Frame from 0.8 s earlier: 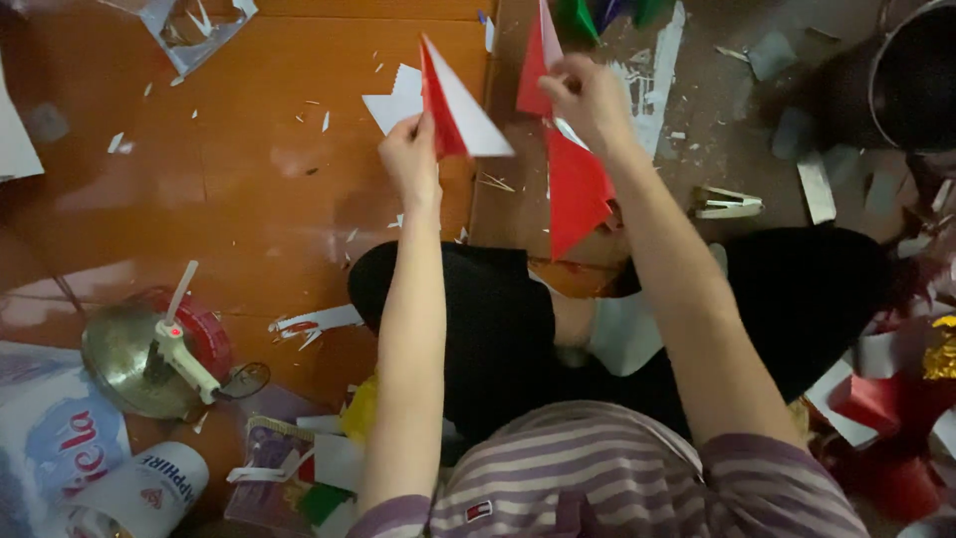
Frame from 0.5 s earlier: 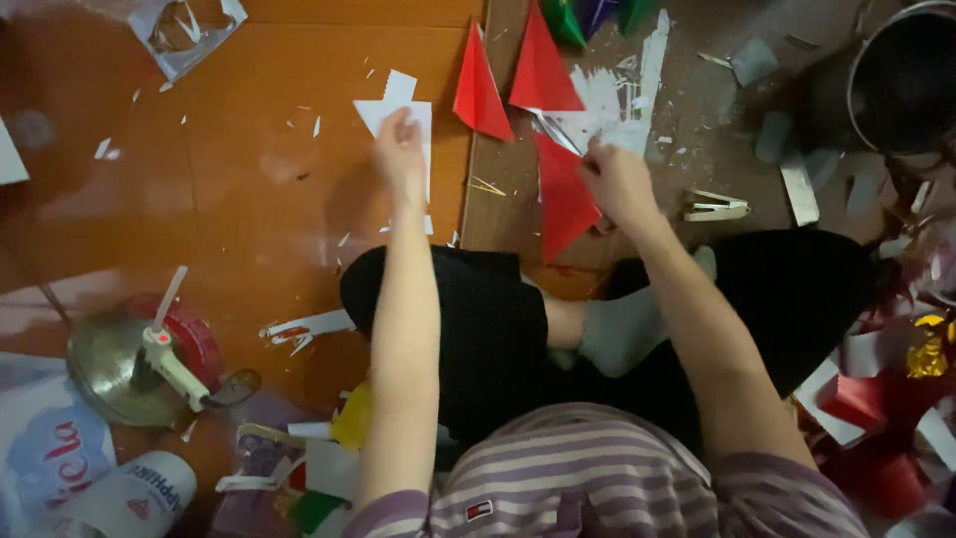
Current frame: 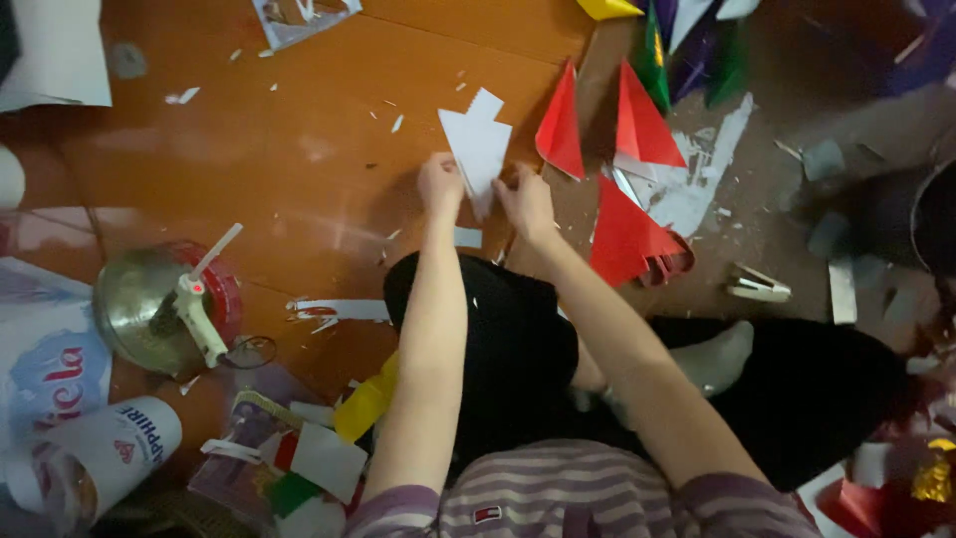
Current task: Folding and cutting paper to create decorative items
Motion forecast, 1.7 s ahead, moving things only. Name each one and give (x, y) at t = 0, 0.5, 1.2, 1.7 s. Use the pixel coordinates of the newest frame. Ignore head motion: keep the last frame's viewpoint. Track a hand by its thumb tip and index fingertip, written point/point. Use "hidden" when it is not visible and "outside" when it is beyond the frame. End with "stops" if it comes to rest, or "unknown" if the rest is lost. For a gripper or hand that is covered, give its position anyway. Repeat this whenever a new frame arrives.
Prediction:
white-backed red paper triangle: (476, 151) (486, 134) (466, 220) (584, 483)
left hand: (450, 163)/(453, 155) (485, 172)/(497, 150) (442, 184)/(445, 189) (559, 289)/(548, 247)
right hand: (491, 180)/(503, 173) (503, 179)/(503, 170) (544, 168)/(535, 164) (565, 306)/(608, 314)

